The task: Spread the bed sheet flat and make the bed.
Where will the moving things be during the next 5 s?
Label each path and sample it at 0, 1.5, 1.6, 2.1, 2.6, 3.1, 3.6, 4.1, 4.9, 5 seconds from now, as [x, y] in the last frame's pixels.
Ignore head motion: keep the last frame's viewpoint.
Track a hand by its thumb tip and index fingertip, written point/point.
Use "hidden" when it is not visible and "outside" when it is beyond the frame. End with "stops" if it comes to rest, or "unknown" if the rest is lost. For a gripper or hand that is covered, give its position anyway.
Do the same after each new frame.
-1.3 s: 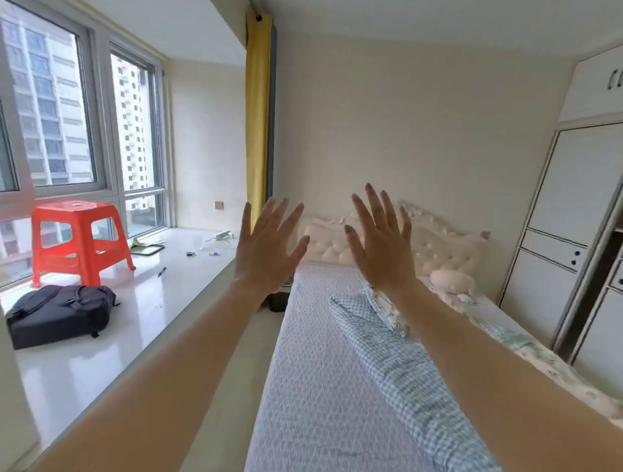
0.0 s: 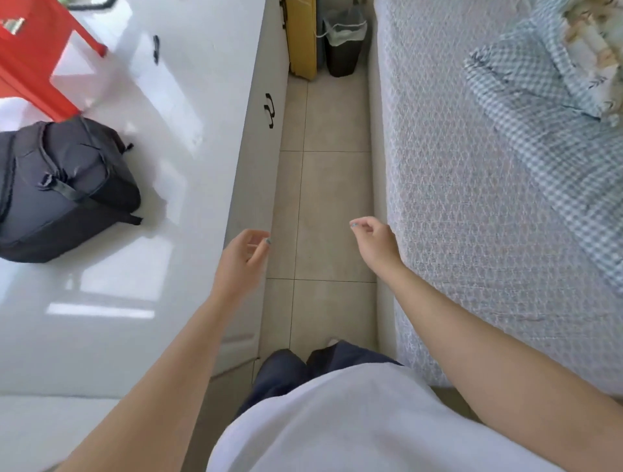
floral and blue gingham quilt: [565, 126] [565, 126] [565, 126] [565, 126] [565, 126] [555, 60] [539, 37] [546, 37] outside outside
left hand: [266, 238]/[269, 234] [403, 2]/[407, 5] outside outside [504, 58]/[527, 41] [489, 55]/[497, 60] [474, 36]/[485, 35] [485, 33]/[505, 31] outside/[466, 4] outside
right hand: [356, 225]/[350, 224] [455, 15]/[452, 21] [465, 8]/[461, 15] [490, 23]/[491, 30] [517, 66]/[523, 74] [517, 64]/[519, 77] [470, 55]/[471, 55] [504, 71]/[536, 62] outside/[481, 7] outside

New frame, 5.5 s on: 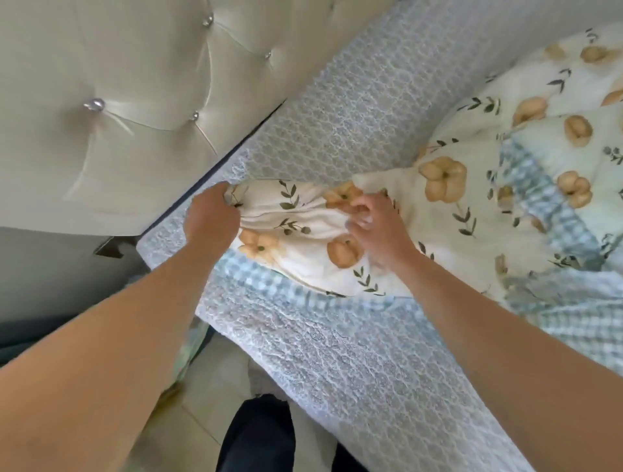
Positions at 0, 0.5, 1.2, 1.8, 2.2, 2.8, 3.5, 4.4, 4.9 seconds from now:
floral and blue gingham quilt: [467, 224] [430, 212] [468, 245] [395, 207] [378, 205] [366, 185] [423, 214] [419, 256] [386, 249]
left hand: [221, 210]/[233, 201] [227, 212]/[228, 183] [320, 219]/[314, 201] [229, 177]/[233, 168] [254, 188]/[218, 177] [216, 196]/[205, 192] [326, 300]/[334, 288] [299, 288]/[302, 296] [229, 250]/[234, 251]
right hand: [345, 223]/[349, 207] [317, 175]/[324, 170] [400, 166]/[423, 191] [374, 34]/[368, 46] [299, 101]/[310, 142] [246, 186]/[265, 186] [379, 282]/[396, 256] [399, 408]/[398, 386] [287, 332]/[294, 306]

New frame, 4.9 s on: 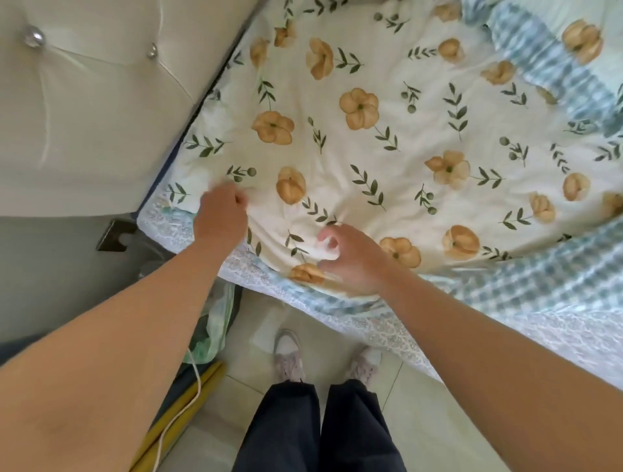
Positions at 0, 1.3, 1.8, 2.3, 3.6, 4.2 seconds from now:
floral and blue gingham quilt: [399, 156] [439, 123] [446, 75] [439, 42] outside outside
left hand: [236, 198]/[241, 200] [265, 146]/[265, 122] [402, 13]/outside outside [376, 3]/outside [374, 12]/outside
right hand: [319, 264]/[319, 238] [409, 93]/[403, 104] outside outside outside outside

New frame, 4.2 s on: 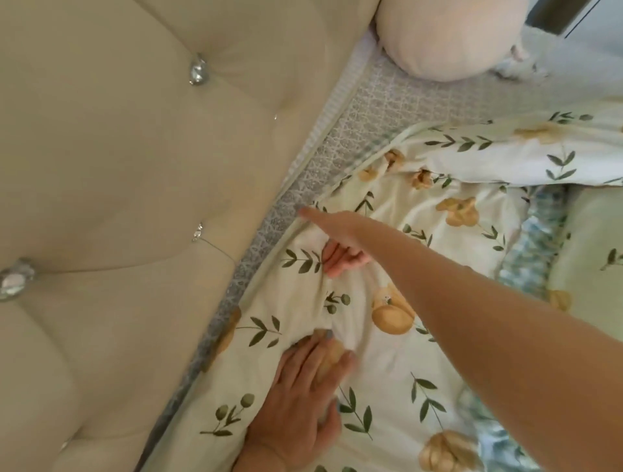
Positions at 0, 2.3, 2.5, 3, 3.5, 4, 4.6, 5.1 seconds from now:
floral and blue gingham quilt: [399, 321] [424, 215] [410, 228] [374, 377] [374, 377] [374, 377] outside outside
left hand: [333, 418]/[350, 357] [327, 274]/[333, 231] [325, 272]/[332, 230] [321, 263]/[314, 224] [285, 367]/[288, 320] outside unknown
right hand: [297, 212]/[325, 263] [392, 93]/[395, 73] [360, 125]/[365, 102] [357, 326]/[362, 289] [364, 341]/[378, 304] outside outside unknown

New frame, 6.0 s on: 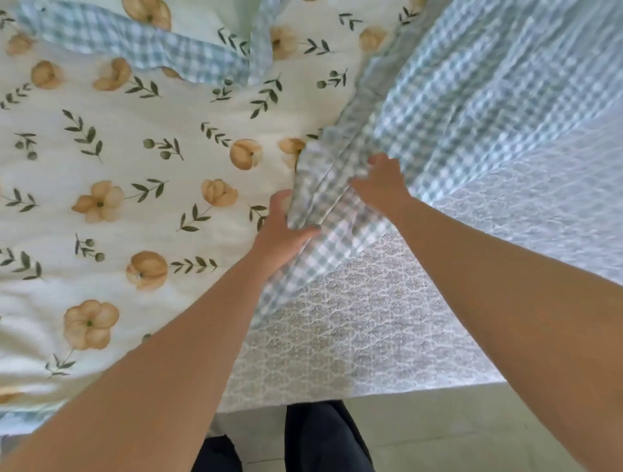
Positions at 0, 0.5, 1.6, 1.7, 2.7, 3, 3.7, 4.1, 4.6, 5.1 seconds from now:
floral and blue gingham quilt: [253, 175] [286, 159] [350, 226] [349, 222] [438, 170] [481, 166] [543, 188] [538, 209] [586, 251] [616, 235]
left hand: [323, 225]/[293, 189] [346, 219]/[345, 206] [392, 376]/[393, 362] [416, 365]/[416, 336] [550, 208]/[503, 196] [552, 231]/[547, 229] [576, 314]/[584, 288] [560, 320]/[549, 315] [551, 381]/[563, 380] outside
right hand: [351, 180]/[368, 162] [360, 141]/[406, 141] [459, 287]/[505, 255] [475, 289]/[511, 258] [562, 152]/[598, 111] [618, 175]/[618, 157] outside outside outside outside

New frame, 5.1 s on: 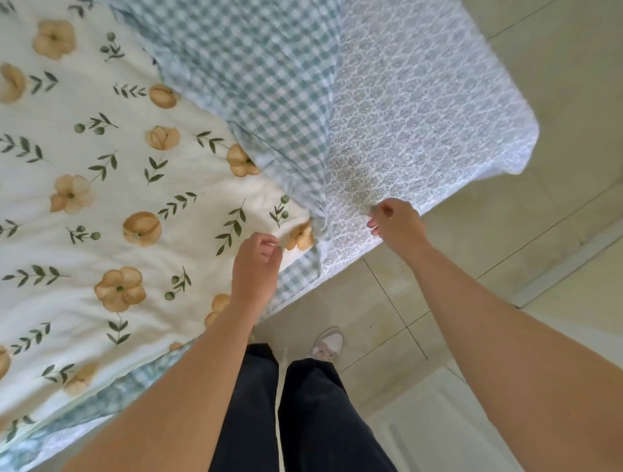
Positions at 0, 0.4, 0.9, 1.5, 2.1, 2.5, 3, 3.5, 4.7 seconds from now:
floral and blue gingham quilt: [156, 195] [156, 195] [128, 99] [190, 88] [270, 100] [256, 107] [292, 64] [368, 40] outside
left hand: [279, 246]/[278, 240] [285, 156]/[263, 163] [258, 106]/[241, 108] [362, 135]/[356, 125] [415, 186]/[413, 174] [397, 197]/[383, 161] [370, 167]/[372, 154] [441, 172]/[425, 148] [509, 81]/[508, 68]
right hand: [375, 206]/[370, 218] [319, 100]/[318, 92] [218, 78]/[236, 20] [358, 57]/[342, 56] [442, 42]/[436, 40] [345, 112]/[324, 58] [446, 41]/[447, 34] [556, 38]/[545, 67] outside

